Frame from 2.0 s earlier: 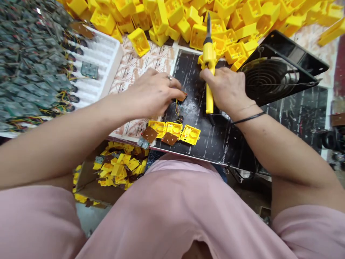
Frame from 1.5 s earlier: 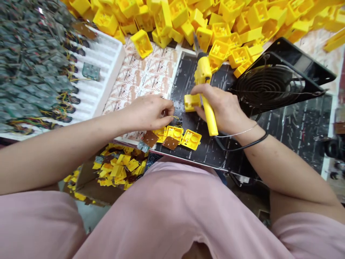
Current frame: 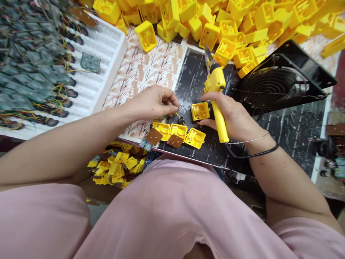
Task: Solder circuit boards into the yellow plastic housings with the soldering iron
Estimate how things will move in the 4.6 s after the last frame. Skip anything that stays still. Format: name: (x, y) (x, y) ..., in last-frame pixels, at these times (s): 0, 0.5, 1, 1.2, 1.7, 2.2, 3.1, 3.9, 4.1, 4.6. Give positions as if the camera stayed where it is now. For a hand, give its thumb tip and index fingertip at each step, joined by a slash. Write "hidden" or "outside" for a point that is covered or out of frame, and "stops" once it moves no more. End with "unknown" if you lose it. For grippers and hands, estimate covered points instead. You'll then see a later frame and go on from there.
yellow soldering iron: (217, 90) (245, 105) (248, 146) (239, 146) (235, 144) (246, 142) (240, 141) (231, 140) (231, 139) (237, 138)
brown circuit board with wires: (171, 111) (179, 110) hidden hidden hidden hidden hidden hidden hidden hidden
left hand: (176, 109)/(177, 110) (182, 111)/(182, 113) (183, 116)/(181, 116) (182, 116)/(179, 116) (181, 117)/(177, 118) (182, 117)/(177, 118) (185, 108)/(184, 109) (191, 103)/(187, 108) stops
right hand: (199, 121)/(196, 101) (215, 127)/(213, 115) (237, 152)/(257, 133) (229, 150)/(239, 145) (222, 148)/(235, 153) (236, 148)/(243, 148) (225, 145)/(245, 133) (219, 142)/(230, 149) (217, 141)/(228, 147) unknown

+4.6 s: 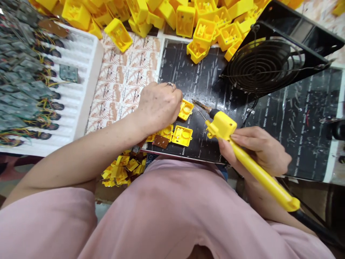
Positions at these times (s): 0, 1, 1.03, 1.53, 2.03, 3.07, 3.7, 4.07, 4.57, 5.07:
yellow soldering iron: (223, 132) (238, 128) (238, 128) (242, 133) (223, 134) (282, 128) (222, 104) (216, 108) (207, 110) (185, 105)
yellow plastic housing: (185, 110) (185, 110) (185, 110) (177, 115) hidden hidden hidden hidden hidden hidden
yellow plastic housing: hidden hidden hidden hidden hidden hidden (180, 102) (186, 98) stops
yellow plastic housing: hidden hidden hidden hidden hidden hidden (195, 122) (190, 117) (197, 121) (219, 130)
yellow plastic housing: hidden hidden hidden hidden hidden hidden hidden (147, 128) (144, 129) (139, 128)
left hand: (176, 98)/(176, 105) (175, 99)/(174, 103) (175, 98)/(174, 102) (167, 144)/(181, 128) (104, 188)/(120, 171) (187, 78)/(186, 56) (161, 128)/(165, 113) (154, 135)/(159, 114) (150, 127)/(153, 102) (165, 129)/(160, 105)

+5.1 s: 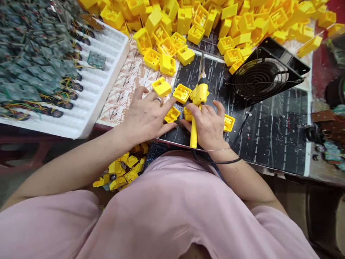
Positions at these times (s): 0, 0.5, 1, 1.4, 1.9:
yellow soldering iron: (198, 101) (197, 113) (220, 108) (219, 112) (239, 120)
yellow plastic housing: (188, 114) (186, 126) (209, 122) (207, 128) (206, 129)
yellow plastic housing: (228, 123) (228, 123) (231, 121) (232, 119) (224, 130)
yellow plastic housing: (172, 114) (170, 122) (170, 122) (189, 125) (189, 125)
yellow plastic housing: (151, 119) (146, 117) (173, 121) (177, 125) (177, 126)
left hand: (176, 121)/(174, 100) (146, 124)/(150, 107) (175, 134)/(176, 107) (184, 132)/(185, 116) (185, 131)/(185, 115)
right hand: (181, 118)/(182, 108) (187, 131)/(179, 122) (205, 129)/(205, 114) (202, 133)/(203, 120) (224, 136)/(223, 124)

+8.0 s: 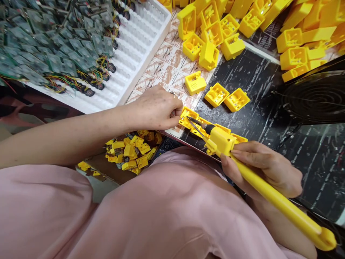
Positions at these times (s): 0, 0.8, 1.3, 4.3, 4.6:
yellow soldering iron: (229, 150) (236, 147) (224, 143) hidden (325, 145)
left hand: (177, 116)/(172, 118) (179, 108)/(179, 112) (178, 110)/(177, 113) (231, 155)/(232, 134) (230, 138)/(239, 127)
right hand: (226, 153)/(228, 158) (226, 152)/(250, 131) (213, 147)/(223, 152) unknown

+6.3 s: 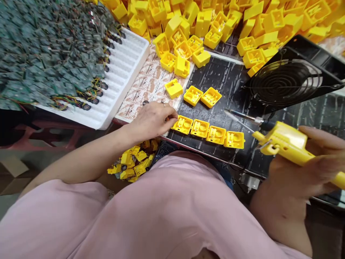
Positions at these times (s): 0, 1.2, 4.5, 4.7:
yellow soldering iron: hidden (226, 145) (254, 130) (254, 136)
green circuit board with wires: hidden hidden (210, 140) (218, 135)
left hand: (174, 117)/(174, 119) (176, 115)/(174, 118) (236, 139)/(215, 141) (232, 133)/(219, 126)

